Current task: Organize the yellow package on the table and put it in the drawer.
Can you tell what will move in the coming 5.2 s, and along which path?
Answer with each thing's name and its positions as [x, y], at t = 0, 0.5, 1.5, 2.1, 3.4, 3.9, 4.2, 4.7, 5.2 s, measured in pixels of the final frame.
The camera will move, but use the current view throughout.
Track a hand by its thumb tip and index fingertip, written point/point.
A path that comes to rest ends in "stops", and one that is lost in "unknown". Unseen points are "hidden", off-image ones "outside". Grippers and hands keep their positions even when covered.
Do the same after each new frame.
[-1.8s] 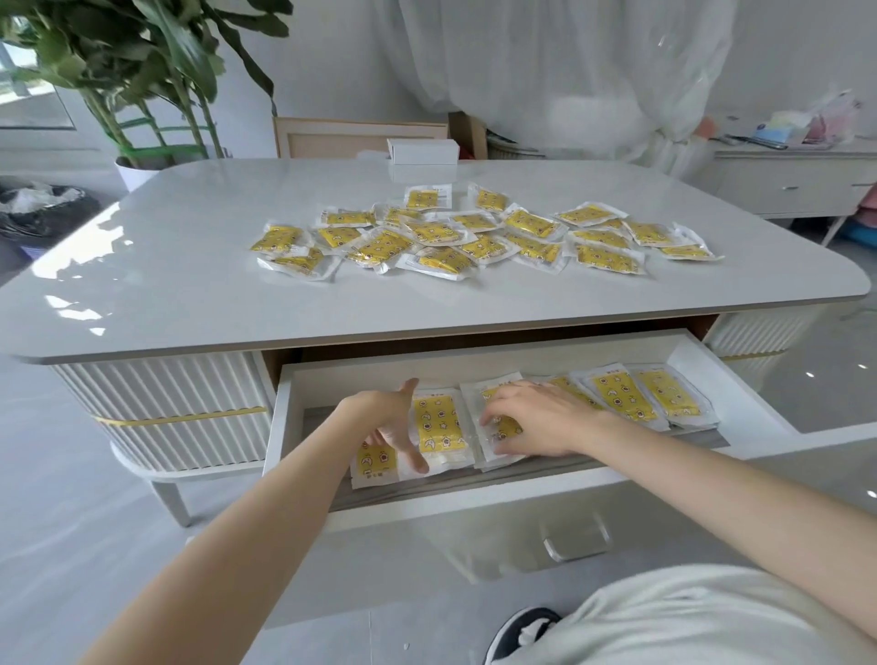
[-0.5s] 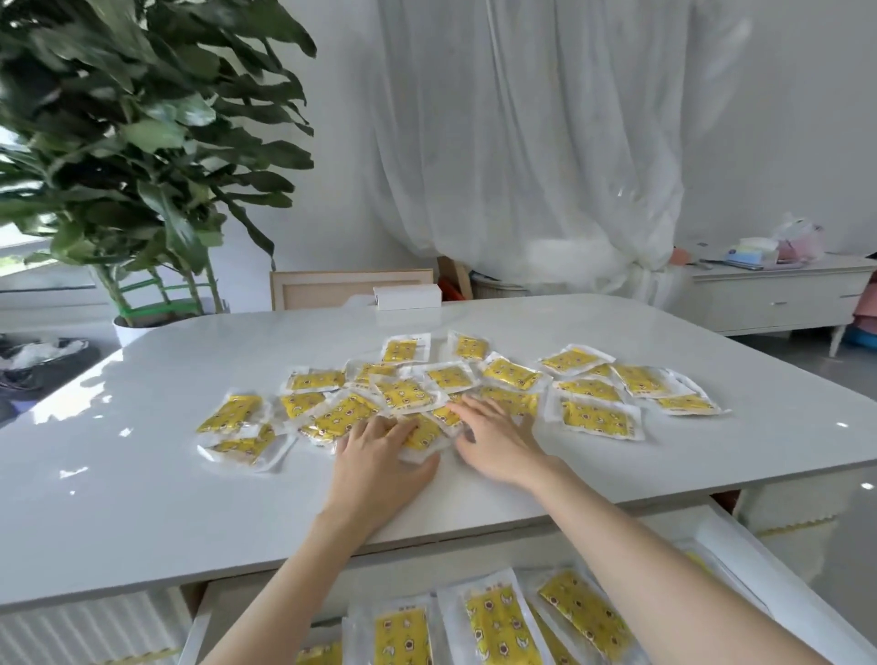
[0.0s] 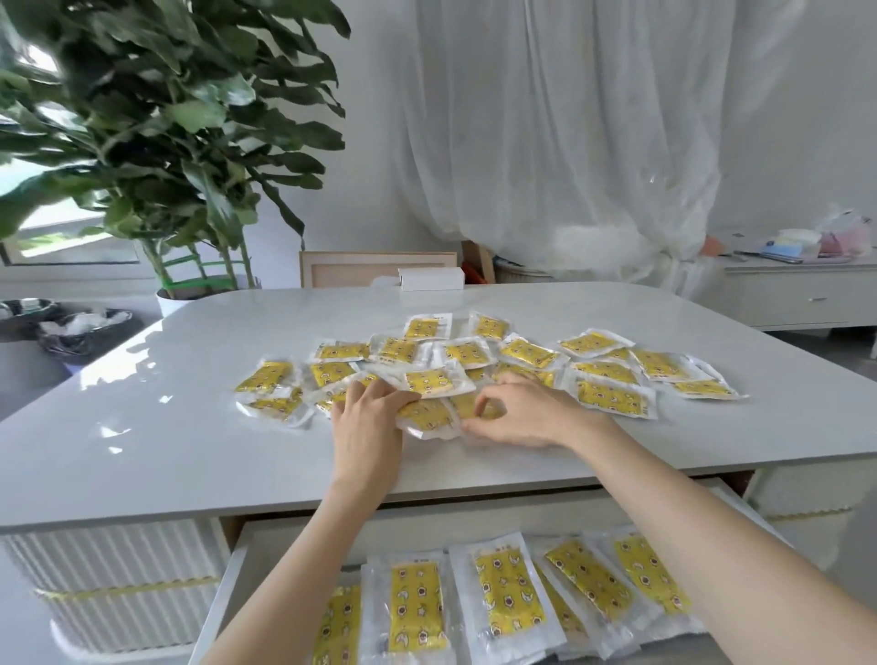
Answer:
bunch of yellow packets: [426, 409] [419, 362] [440, 363] [419, 357] [371, 385] [295, 605] [304, 646] [315, 641] [310, 641]
bunch of yellow packets: [474, 406] [529, 432] [540, 425] [522, 359] [460, 386] [407, 619] [413, 620] [411, 598] [404, 606]
left hand: [383, 420]/[416, 388] [371, 406]/[394, 334] [460, 388]/[415, 360] [437, 363]/[422, 365] [383, 398]/[356, 375] [307, 595]/[300, 591] [287, 623]/[286, 621] outside/[340, 554] outside/[335, 579]
right hand: [460, 420]/[478, 422] [493, 439]/[518, 401] [508, 423]/[541, 362] [513, 365]/[542, 376] [452, 363]/[469, 363] [383, 608]/[395, 587] [413, 614]/[410, 601] [415, 590]/[429, 561] [422, 603]/[432, 549]

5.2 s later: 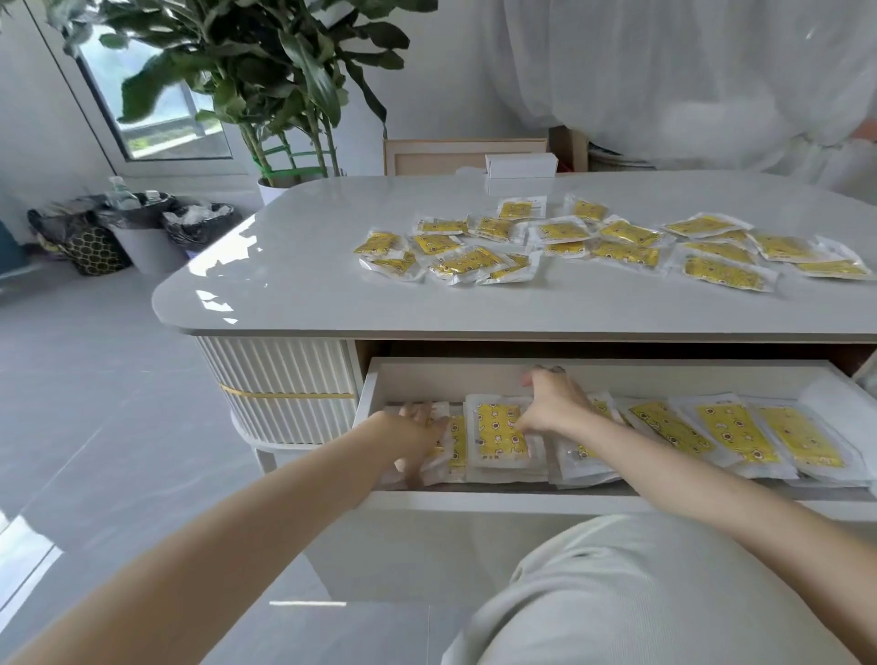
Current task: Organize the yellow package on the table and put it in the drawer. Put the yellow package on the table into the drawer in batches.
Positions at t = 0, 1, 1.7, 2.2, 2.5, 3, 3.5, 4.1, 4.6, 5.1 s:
bunch of yellow packets: [429, 444] [436, 425] stops
stack of yellow packets: [469, 262] [469, 262] [492, 262] [504, 281] [488, 239] [539, 229] [573, 243] [559, 243] [568, 250] [524, 286]
yellow packet: [724, 273] [724, 273] [724, 273] [724, 273] [724, 273] [724, 273] [724, 273] [629, 288] [627, 295] [604, 331]
left hand: [415, 486]/[443, 409] [432, 288]/[442, 282] [474, 254]/[475, 244] [514, 296]/[488, 253] [507, 243]/[481, 253] [539, 232]/[548, 232] [573, 240]/[543, 225] [565, 229]/[543, 239] [579, 230]/[537, 234] [523, 277]/[522, 257]
right hand: [520, 429]/[527, 393] [517, 294]/[501, 276] [538, 274]/[543, 284] [528, 277]/[570, 250] [543, 289]/[568, 273] [570, 262]/[570, 250] [672, 266]/[658, 249] [634, 273]/[640, 277] [616, 295]/[661, 273] [606, 339]/[602, 326]

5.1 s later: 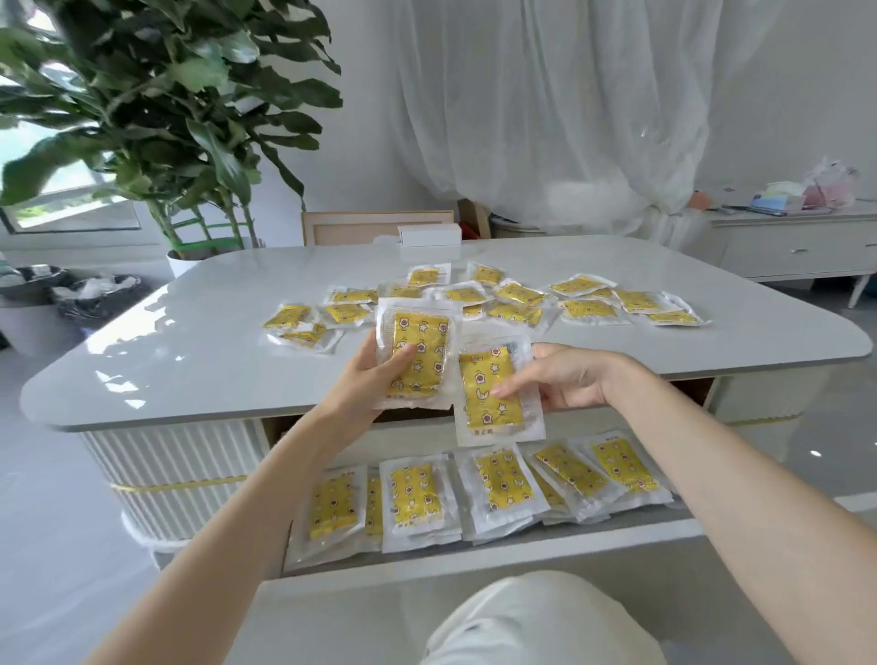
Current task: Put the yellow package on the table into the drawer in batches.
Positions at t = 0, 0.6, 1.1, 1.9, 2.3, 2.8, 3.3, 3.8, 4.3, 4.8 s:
stack of yellow packets: [418, 354] [348, 508] [342, 502] [334, 504] [324, 510] [324, 503] stops
yellow packet: [491, 389] [457, 489] [428, 479] [396, 496] stops
stack of yellow packets: [296, 324] [296, 324] [296, 324] [296, 324] [296, 324] [296, 324] [296, 324] [293, 317] [331, 323] [392, 359]
left hand: [414, 348]/[415, 328] [355, 501]/[360, 495] [308, 487]/[307, 470] [359, 550]/[359, 462] [384, 553]/[375, 472] [356, 470]/[365, 452] [310, 360]/[292, 338] [342, 333]/[316, 311] [359, 319]/[357, 326] [403, 343]/[363, 324]
right hand: [492, 398]/[489, 386] [457, 483]/[451, 482] [432, 476]/[428, 474] [417, 491]/[422, 474] [415, 488]/[415, 486] [394, 450]/[380, 446] [424, 363]/[404, 348] [366, 332]/[351, 305] [415, 327]/[392, 329] [439, 329]/[443, 329]

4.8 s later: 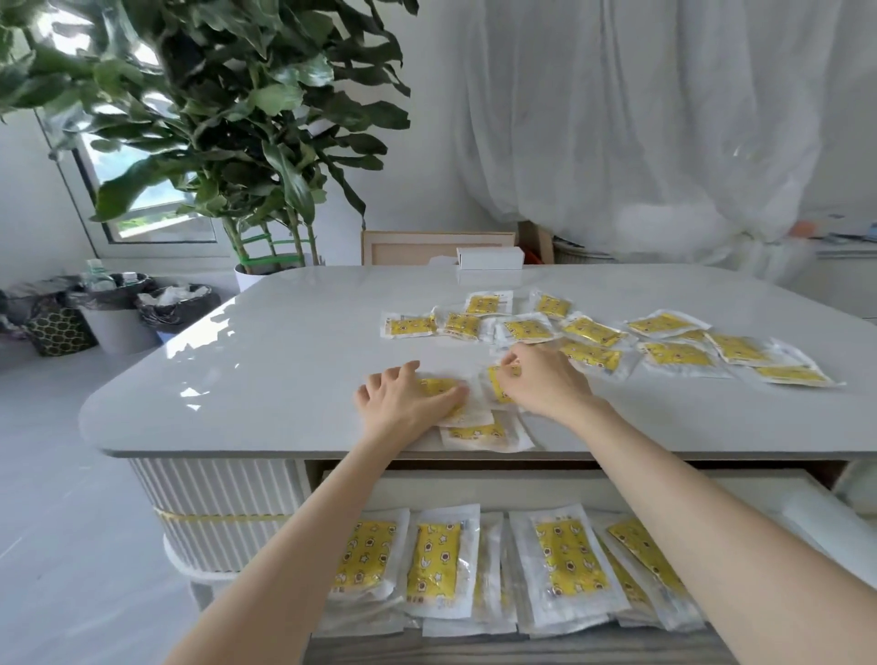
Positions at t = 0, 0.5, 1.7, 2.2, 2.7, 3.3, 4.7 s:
stack of yellow packets: [447, 399] [402, 370] [423, 369] [416, 373] [413, 368] [412, 368] [497, 474]
yellow packets: [591, 355] [591, 355] [591, 355] [557, 371] [529, 408] [516, 413] [615, 478]
left hand: [461, 384]/[418, 357] [414, 363]/[380, 340] [419, 365]/[426, 359] [419, 368]/[417, 356] [414, 366]/[412, 354] [412, 365]/[411, 351] [503, 472]/[511, 465]
right hand: [503, 370]/[506, 369] [495, 374]/[509, 362] [433, 362]/[448, 372] [535, 382]/[540, 372] [525, 372]/[547, 372] [508, 421]/[561, 336] [614, 468]/[612, 465]

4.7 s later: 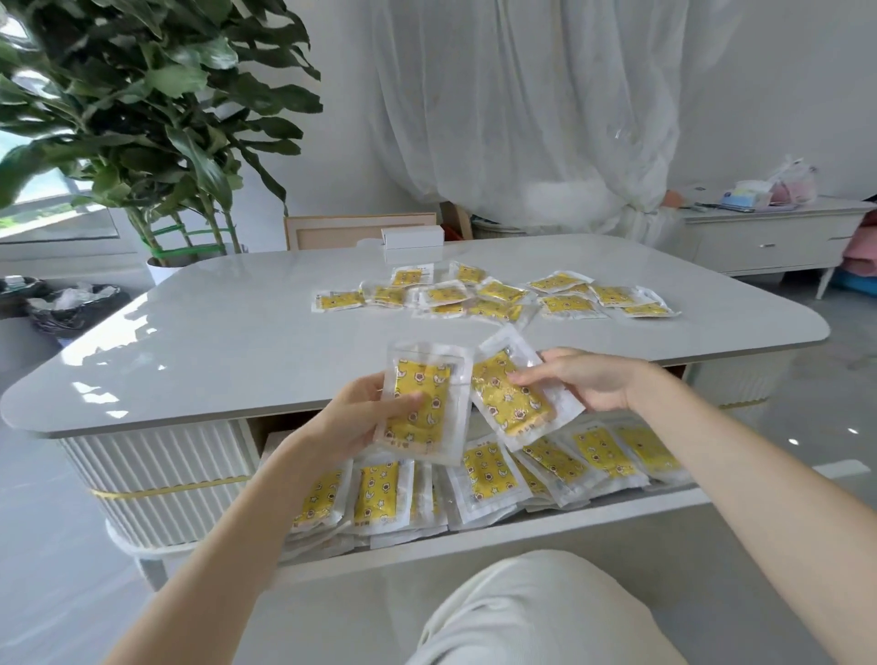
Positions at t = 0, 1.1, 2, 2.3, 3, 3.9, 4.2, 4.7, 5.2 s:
stack of yellow packets: [419, 402] [472, 472] [463, 476] [461, 477] [453, 470] stops
yellow packets: [511, 394] [536, 452] [542, 464] [540, 466] [559, 459] [566, 460] [557, 460] stops
left hand: [423, 397]/[430, 394] [472, 462]/[439, 440] [507, 517]/[515, 473] [514, 513]/[511, 458] [553, 504]/[560, 450] [546, 467]/[544, 443] [499, 385]/[512, 379] [446, 336]/[440, 311] [458, 308]/[453, 295]
right hand: [508, 383]/[509, 384] [548, 445]/[556, 429] [550, 474]/[538, 429] [552, 467]/[571, 421] [594, 440]/[596, 449] [571, 426]/[567, 426] [548, 364]/[538, 356] [513, 341]/[512, 309] [497, 320]/[492, 298]

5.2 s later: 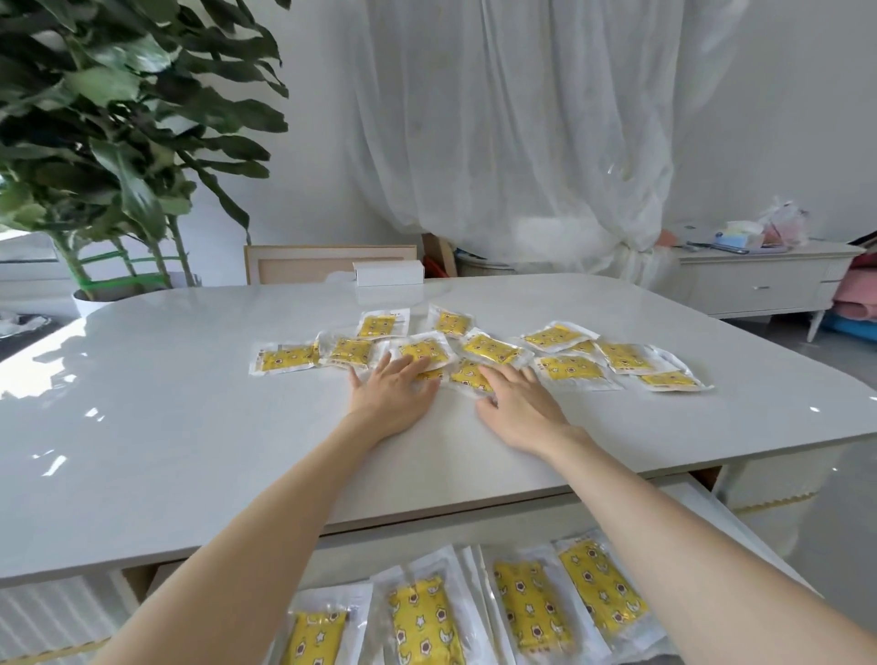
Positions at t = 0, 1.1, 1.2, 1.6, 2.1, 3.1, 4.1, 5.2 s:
bunch of yellow packets: [423, 358] [431, 382] [432, 382] [431, 362] [439, 376] [406, 400] [575, 601] [585, 594]
yellow packets: [477, 377] [533, 381] [529, 368] [515, 343] [501, 348] [520, 428] [674, 548] [689, 552]
left hand: [435, 376]/[430, 355] [459, 380]/[395, 343] [459, 381]/[395, 340] [462, 368]/[432, 354] [469, 376]/[437, 368] [423, 398]/[415, 394] [585, 599]/[582, 603] outside/[610, 576]
right hand: [485, 394]/[479, 362] [517, 392]/[541, 378] [518, 377]/[541, 364] [503, 343]/[507, 339] [490, 338]/[490, 339] [506, 402]/[528, 393] [680, 537]/[687, 517] [710, 534]/[704, 505]

